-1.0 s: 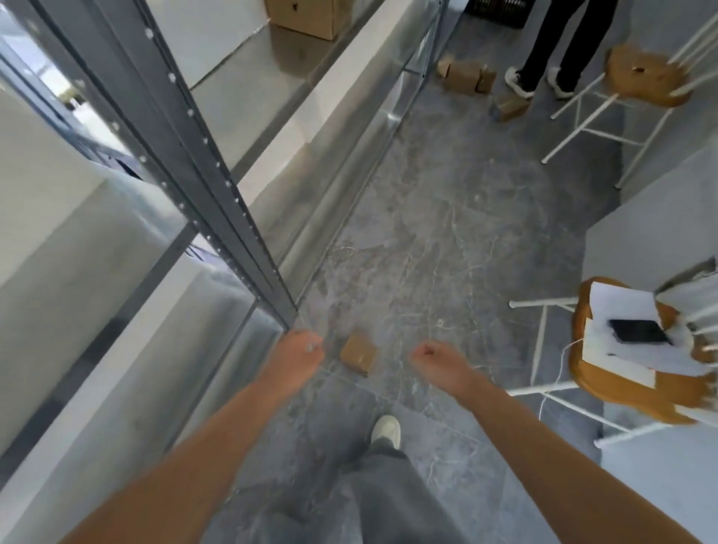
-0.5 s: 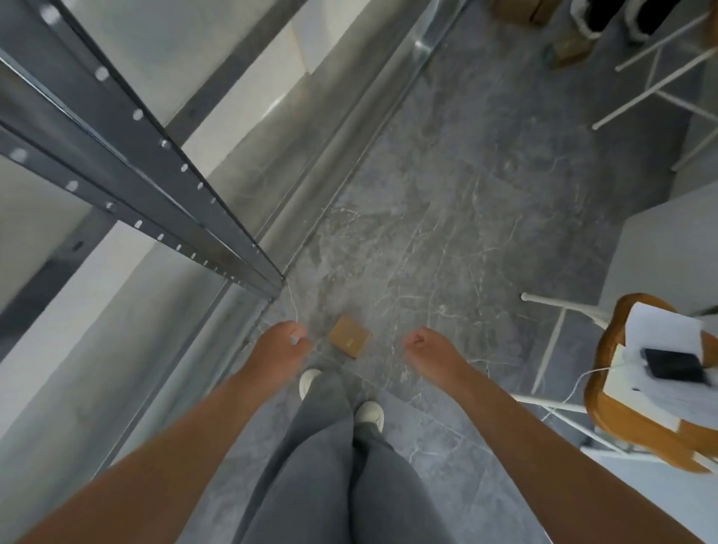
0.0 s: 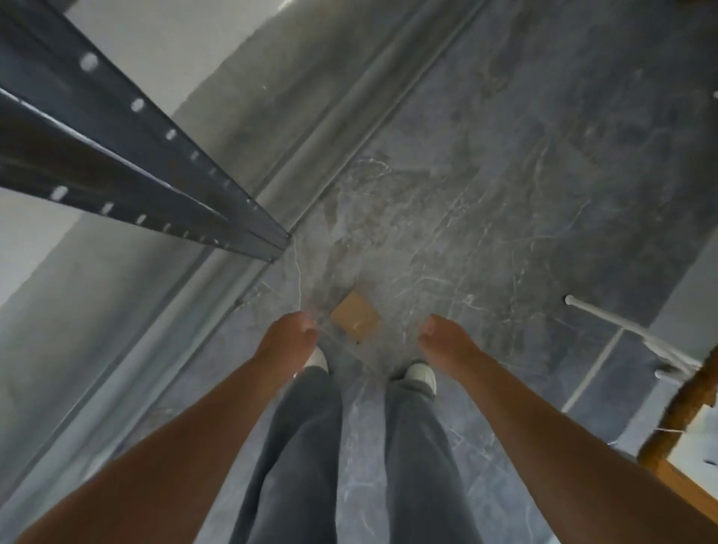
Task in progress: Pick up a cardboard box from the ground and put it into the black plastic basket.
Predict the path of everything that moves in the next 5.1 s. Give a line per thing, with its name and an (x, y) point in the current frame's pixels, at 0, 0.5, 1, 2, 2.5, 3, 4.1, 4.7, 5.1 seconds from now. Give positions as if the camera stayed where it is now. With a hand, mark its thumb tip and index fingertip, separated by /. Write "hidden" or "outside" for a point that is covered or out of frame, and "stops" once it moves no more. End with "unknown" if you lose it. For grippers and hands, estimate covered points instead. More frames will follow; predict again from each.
small cardboard box with white label marked 7786: (357, 316) (357, 316) (364, 313) outside hidden hidden hidden hidden outside
left hand: (311, 327)/(315, 327) (343, 305)/(338, 297) (341, 314)/(343, 308) unknown
right hand: (424, 334)/(422, 336) (391, 318)/(392, 322) (386, 300)/(383, 304) unknown

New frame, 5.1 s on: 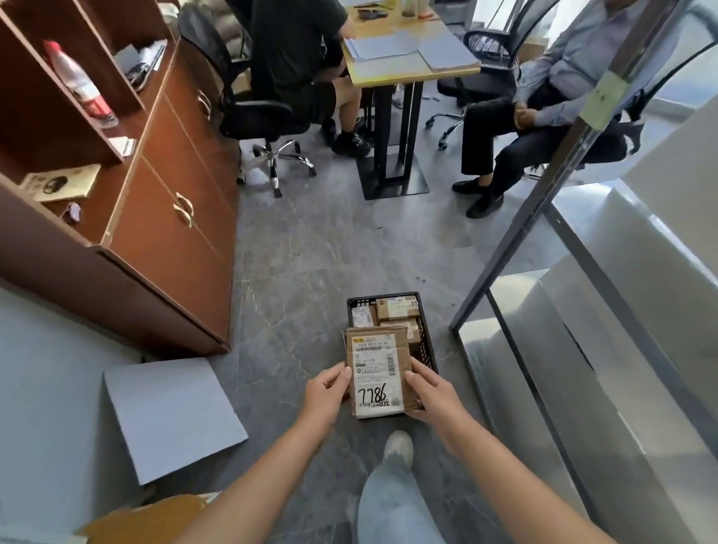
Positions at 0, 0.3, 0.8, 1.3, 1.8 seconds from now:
small cardboard box with white label marked 7786: (378, 371) (392, 325) (382, 358) (372, 361) (372, 360)
left hand: (351, 372)/(352, 365) (369, 326)/(365, 320) (365, 362)/(367, 354) (368, 371)/(355, 355) (368, 376)/(360, 355)
right hand: (408, 376)/(404, 357) (415, 328)/(409, 312) (400, 364)/(396, 351) (384, 364)/(383, 353) (383, 365)/(385, 356)

